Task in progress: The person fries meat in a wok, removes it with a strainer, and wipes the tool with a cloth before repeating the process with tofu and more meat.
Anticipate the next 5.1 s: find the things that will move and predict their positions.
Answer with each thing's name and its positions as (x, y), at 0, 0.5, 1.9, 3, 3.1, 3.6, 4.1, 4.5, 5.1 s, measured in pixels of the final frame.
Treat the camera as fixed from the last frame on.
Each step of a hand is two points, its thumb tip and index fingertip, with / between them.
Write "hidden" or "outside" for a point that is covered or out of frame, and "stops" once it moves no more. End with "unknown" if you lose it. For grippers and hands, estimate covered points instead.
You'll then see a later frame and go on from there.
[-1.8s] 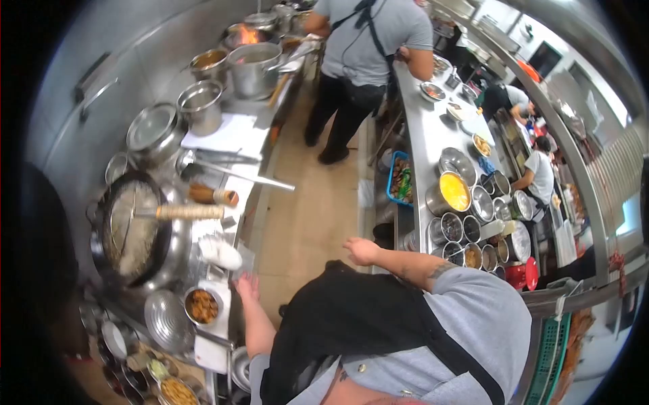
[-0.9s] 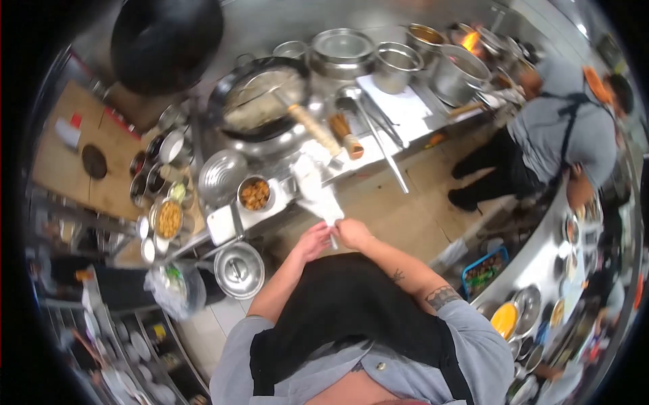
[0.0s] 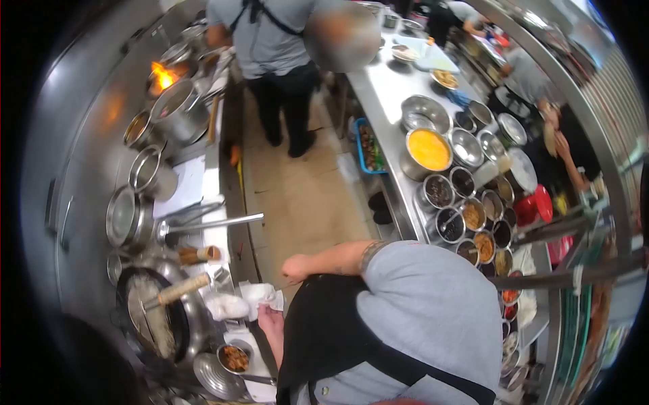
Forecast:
mesh strainer with wooden handle: (144, 308) (144, 308) (128, 312) (147, 338) (146, 338) (147, 366) (211, 386) (184, 391) (105, 303)
small steel pot: (235, 357) (235, 357) (235, 357) (235, 357) (235, 359) (243, 365) (266, 363) (250, 354) (238, 356)
white wiping cloth: (262, 299) (260, 300) (250, 333) hidden hidden hidden hidden hidden hidden
reddish fried meat pieces: hidden hidden hidden (161, 347) (159, 350) (156, 373) (208, 380) (223, 385) (223, 385)
golden tofu pieces: (235, 358) (235, 358) (235, 358) (235, 358) (236, 359) (243, 365) (266, 363) (250, 354) (239, 357)
left hand: (259, 302)/(264, 298) (267, 303)/(272, 298) (307, 376)/(306, 371) (250, 366)/(253, 364) (245, 363)/(249, 362) (254, 374)/(259, 374) (276, 375)/(280, 373) (261, 364)/(261, 360) (249, 364)/(249, 361)
right hand: (291, 283)/(291, 277) (371, 275)/(369, 272) (177, 287)/(161, 275) (154, 303)/(158, 305) (156, 309)/(160, 310) (168, 327)/(168, 330) (223, 327)/(205, 334) (224, 332)/(201, 340) (165, 292)/(144, 284)

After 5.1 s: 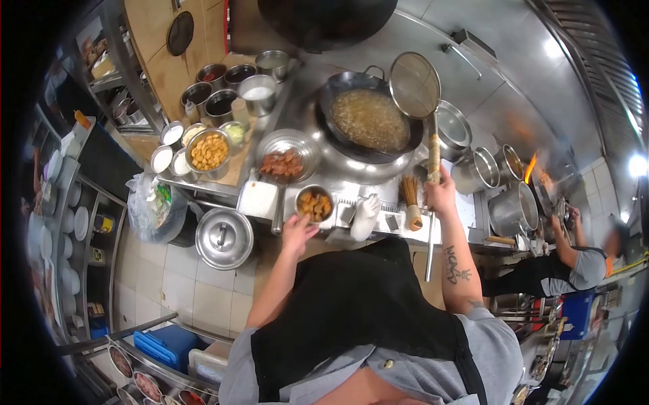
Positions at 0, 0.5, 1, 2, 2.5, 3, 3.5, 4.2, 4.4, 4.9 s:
mesh strainer with wooden handle: (415, 85) (382, 93) (366, 105) (450, 86) (400, 97) (382, 94) (389, 116) (387, 112) (382, 115) (374, 114)
small steel pot: (314, 205) (311, 206) (309, 207) (308, 212) (315, 178) (372, 77) (394, 110) (396, 77) (369, 92) (336, 196)
golden tofu pieces: (314, 206) (308, 207) (304, 209) (300, 215) (301, 181) hidden hidden (397, 117) (388, 120) (376, 116)
left hand: (307, 215)/(307, 215) (308, 208)/(298, 214) (302, 206)/(294, 210) (310, 225)/(310, 215) (317, 188)/(316, 173) (379, 74)/(352, 69) (400, 128)/(403, 95) (402, 79)/(376, 56) (368, 85)/(354, 84) (313, 197)/(341, 191)
right hand: (428, 182)/(438, 159) (412, 166)/(411, 153) (436, 177)/(426, 166) (462, 152)/(467, 139) (458, 193)/(450, 175) (462, 201)/(449, 178) (457, 204)/(447, 187) (448, 177)/(439, 173) (432, 167)/(425, 167) (428, 168)/(412, 168)

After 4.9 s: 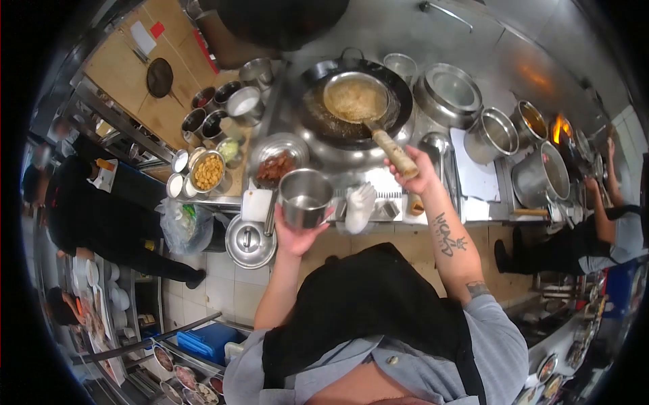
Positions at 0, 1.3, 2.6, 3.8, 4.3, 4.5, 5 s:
small steel pot: (305, 197) (507, 378) (494, 388) stops
white wiping cloth: hidden (381, 240) (354, 243) (354, 225) stops
left hand: (275, 204)/(308, 192) (432, 288)/(422, 284) (348, 268)/(346, 264) (301, 265)/(303, 266) (256, 216)/(270, 221) (263, 202)/(276, 211) (265, 205)/(283, 209)
right hand: (408, 148)/(388, 152) (500, 370)/(516, 367) (396, 318)/(407, 304) (410, 312)/(414, 312) (398, 328)/(397, 331) (395, 338)/(394, 340) (386, 336)/(387, 339)

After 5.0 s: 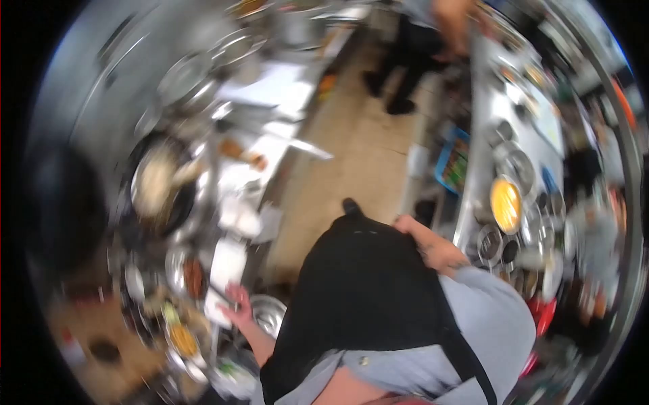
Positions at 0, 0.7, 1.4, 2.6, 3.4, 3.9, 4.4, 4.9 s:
shallow steel bowl: (530, 224) (530, 224) (530, 224) (530, 224) (530, 224) (530, 224) (530, 224) (550, 236)
left hand: (216, 304)/(225, 288) (317, 309)/(323, 313) (347, 313)/(351, 312) (247, 321)/(250, 313) (240, 261)/(226, 263) (236, 264)/(231, 267) (265, 248)/(262, 252) (227, 274)/(223, 274)
right hand: (391, 229)/(395, 228) (365, 208)/(365, 204) (175, 169)/(182, 184) (168, 182)/(173, 192) (338, 247)/(343, 243) (380, 266)/(386, 267) (436, 214)/(437, 223) (545, 210)/(541, 213)

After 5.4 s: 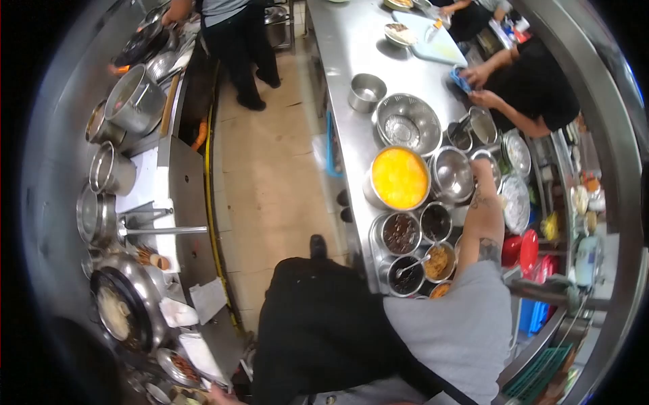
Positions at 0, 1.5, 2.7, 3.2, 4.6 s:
perforated steel skimmer: (180, 368) (178, 371) outside (178, 371) (178, 370)
shallow steel bowl: (485, 169) (325, 197) (182, 384) (196, 338) (352, 126)
reddish fried meat pieces: (184, 367) (182, 374) (183, 378) (196, 335) (350, 129)
left hand: (212, 380)/(214, 380) (212, 383)/(214, 384) outside (215, 381)/(218, 382) (211, 333)/(203, 330)
right hand: (469, 164)/(474, 168) (366, 226)/(368, 219) (194, 373)/(193, 376) (227, 336)/(220, 338) (340, 148)/(353, 137)

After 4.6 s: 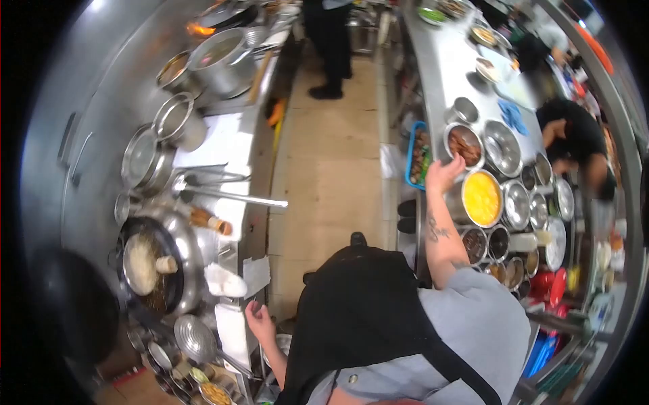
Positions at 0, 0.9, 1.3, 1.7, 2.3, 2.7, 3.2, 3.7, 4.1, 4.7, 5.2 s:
mesh strainer with wooden handle: (141, 263) (141, 263) (141, 263) (141, 263) (139, 268) (138, 269) (141, 268) (141, 269) (133, 261) (122, 245) (125, 247)
shallow steel bowl: (464, 146) (427, 177) (427, 177) (427, 177) hidden hidden hidden hidden hidden hidden hidden
white wiping cloth: (257, 274) (269, 279) (263, 281) (264, 279) hidden hidden hidden hidden hidden hidden hidden
reddish fried meat pieces: (464, 148) (426, 180) (426, 180) (426, 180) hidden hidden hidden hidden hidden hidden hidden
golden tofu pieces: (140, 265) (140, 265) (140, 265) (140, 265) (139, 274) (135, 278) (134, 281) (133, 285) (132, 288) (131, 294) (131, 294)
left hand: (263, 309)/(253, 305) (279, 286)/(278, 285) (263, 287)/(270, 287) (260, 283)/(269, 283) (296, 351)/(304, 350) (329, 329)/(331, 327) (290, 350)/(294, 348) (308, 342)/(313, 339) (307, 344)/(312, 341) (301, 346)/(306, 344) (302, 345)/(306, 343)
right hand: (442, 161)/(455, 154) (300, 264)/(302, 260) (265, 282)/(273, 278) (264, 282)/(272, 277) (154, 272)/(160, 279) (158, 265)/(160, 265) (160, 269)/(163, 270) (154, 258)/(156, 259) (162, 254)/(161, 254) (167, 238)/(157, 233) (168, 228)/(154, 222)

